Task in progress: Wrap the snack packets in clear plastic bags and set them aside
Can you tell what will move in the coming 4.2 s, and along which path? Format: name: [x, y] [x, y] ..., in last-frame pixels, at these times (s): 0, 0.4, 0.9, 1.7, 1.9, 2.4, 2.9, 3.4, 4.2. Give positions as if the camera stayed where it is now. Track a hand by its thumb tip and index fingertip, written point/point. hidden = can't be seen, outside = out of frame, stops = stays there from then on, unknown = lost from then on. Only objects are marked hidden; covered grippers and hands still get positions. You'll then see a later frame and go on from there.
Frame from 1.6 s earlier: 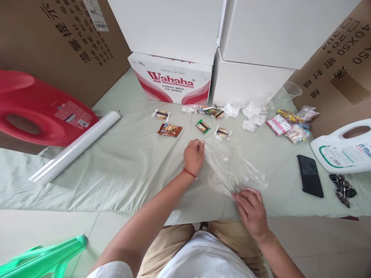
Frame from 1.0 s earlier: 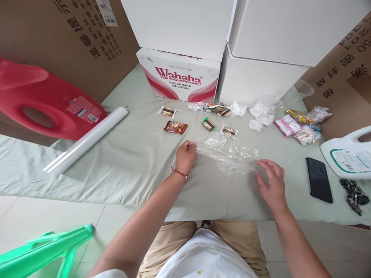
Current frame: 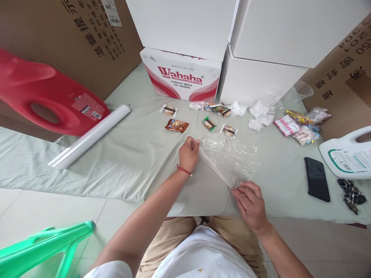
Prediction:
clear plastic wrap sheet: [230, 160] [228, 171] [221, 171] [218, 169] [213, 168] [209, 166] [202, 169] stops
white-edged cracker packet: [229, 130] [229, 130] [229, 130] [229, 130] [229, 130] [229, 130] [218, 119] [212, 121] [203, 158]
left hand: [198, 141]/[196, 146] [201, 148]/[198, 153] [186, 151]/[181, 151] [212, 151]/[215, 146] [201, 148]/[202, 138] [199, 145]/[197, 134] [198, 146]/[195, 135] [195, 142]/[193, 134] [192, 141]/[190, 135]
right hand: [238, 193]/[230, 189] [238, 191]/[231, 186] [206, 156]/[203, 147] [189, 213]/[182, 198] [214, 203]/[211, 182] [235, 145]/[235, 137] [212, 120]/[219, 118] [207, 127]/[213, 118] [199, 165]/[202, 149]

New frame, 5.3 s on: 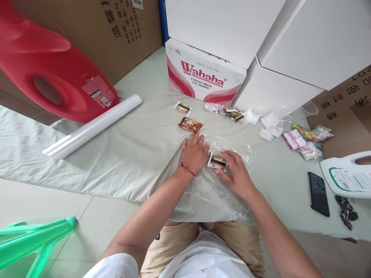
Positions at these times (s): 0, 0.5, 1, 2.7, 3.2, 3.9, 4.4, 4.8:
clear plastic wrap sheet: [219, 175] [218, 173] [220, 164] [218, 162] [220, 164] [229, 165] stops
left hand: [207, 143]/[204, 136] [203, 160]/[211, 160] [194, 194]/[201, 185] [196, 159]/[201, 160] [204, 160]/[199, 157] [218, 164]/[223, 164] [219, 171]/[226, 164] [220, 170]/[226, 165]
right hand: [218, 171]/[219, 155] [233, 210]/[225, 206] [247, 186]/[241, 185] unknown

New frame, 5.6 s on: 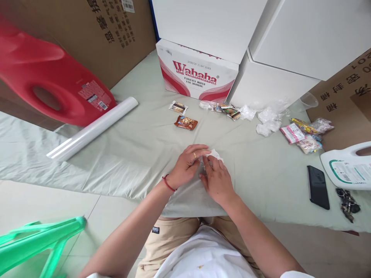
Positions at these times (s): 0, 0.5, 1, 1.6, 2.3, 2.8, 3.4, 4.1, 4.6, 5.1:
clear plastic wrap sheet: [213, 158] [211, 161] [212, 159] [217, 158] [214, 160] [213, 163] [212, 163] [299, 127] [306, 111] [306, 111]
green-edged cracker packet: hidden hidden [212, 160] [217, 158] [214, 160] [214, 163] [212, 162] [299, 127] [306, 111] [306, 111]
left hand: [199, 160]/[210, 154] [196, 167]/[212, 157] [215, 155]/[215, 155] [215, 154]/[219, 155] [212, 155]/[215, 155] [214, 154]/[213, 157] [213, 153]/[212, 156] [214, 155]/[214, 152] [210, 152]/[214, 148] [212, 153]/[213, 151]
right hand: [202, 173]/[202, 157] [218, 173]/[213, 159] [218, 155]/[213, 152] [221, 152]/[220, 152] [220, 152]/[218, 156] [219, 155]/[217, 158] [219, 157]/[215, 159] [304, 130]/[302, 134] [276, 158]/[275, 162] [269, 138]/[270, 131]

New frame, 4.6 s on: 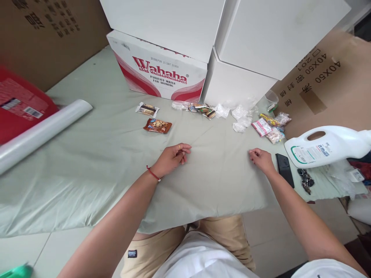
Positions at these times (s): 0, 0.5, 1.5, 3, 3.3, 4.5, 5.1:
crinkled clear plastic wrap sheet: [239, 127] [240, 126] [197, 146] [184, 144] [188, 150] [182, 150] [201, 162]
left hand: [187, 154]/[191, 150] [189, 155]/[191, 153] [184, 146]/[179, 150] [174, 138]/[168, 141] [181, 142]/[175, 144] [170, 134]/[172, 144] [177, 135]/[175, 146]
right hand: [251, 151]/[250, 155] [243, 133]/[244, 126] [211, 139]/[213, 144] [199, 146]/[202, 149] [204, 143]/[202, 143] [197, 144]/[196, 144] [235, 156]/[237, 156]

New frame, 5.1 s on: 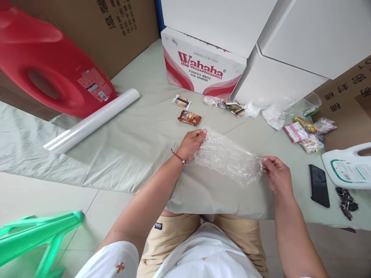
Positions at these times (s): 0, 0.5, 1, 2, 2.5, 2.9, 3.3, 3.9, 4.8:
crinkled clear plastic wrap sheet: [229, 158] [225, 158] [219, 147] [228, 157] [229, 160] [210, 156] [217, 158] [219, 166] [218, 164]
left hand: [209, 128]/[205, 139] [208, 130]/[204, 136] [194, 125]/[188, 124] [212, 154]/[213, 160] [217, 159]/[216, 164] [179, 159]/[176, 158] [208, 152]/[210, 153] [205, 149]/[202, 136] [209, 155]/[206, 139]
right hand: [262, 159]/[264, 159] [252, 184]/[244, 175] [242, 172]/[241, 174] [251, 172]/[249, 173] [232, 149]/[235, 139] [231, 148]/[232, 151] [227, 150]/[226, 154] [250, 165]/[250, 164] [230, 164]/[227, 164]

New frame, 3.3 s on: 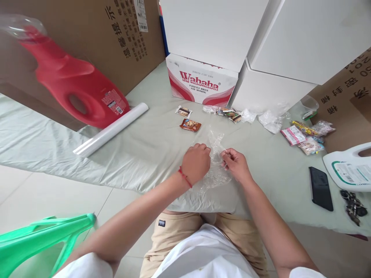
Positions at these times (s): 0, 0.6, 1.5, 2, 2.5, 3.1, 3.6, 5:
crinkled clear plastic wrap sheet: [214, 161] [218, 168] [216, 165] [218, 157] [214, 157] [213, 163] [218, 172] [209, 170]
green-edged cracker packet: [230, 114] [230, 114] [230, 114] [230, 114] [230, 114] [230, 114] [230, 114] [242, 120]
left hand: [205, 155]/[208, 156] [203, 152]/[201, 141] [207, 158]/[204, 143] [208, 158]/[203, 143] [200, 153]/[199, 146] [192, 155]/[190, 145] [210, 147]/[208, 140] [211, 136]/[212, 135]
right hand: [222, 152]/[222, 156] [246, 167]/[248, 166] [227, 166]/[224, 166] [236, 136]/[237, 138] [231, 188]/[225, 178] [249, 189]/[242, 176] [209, 225]/[202, 204] [239, 120]/[242, 114]

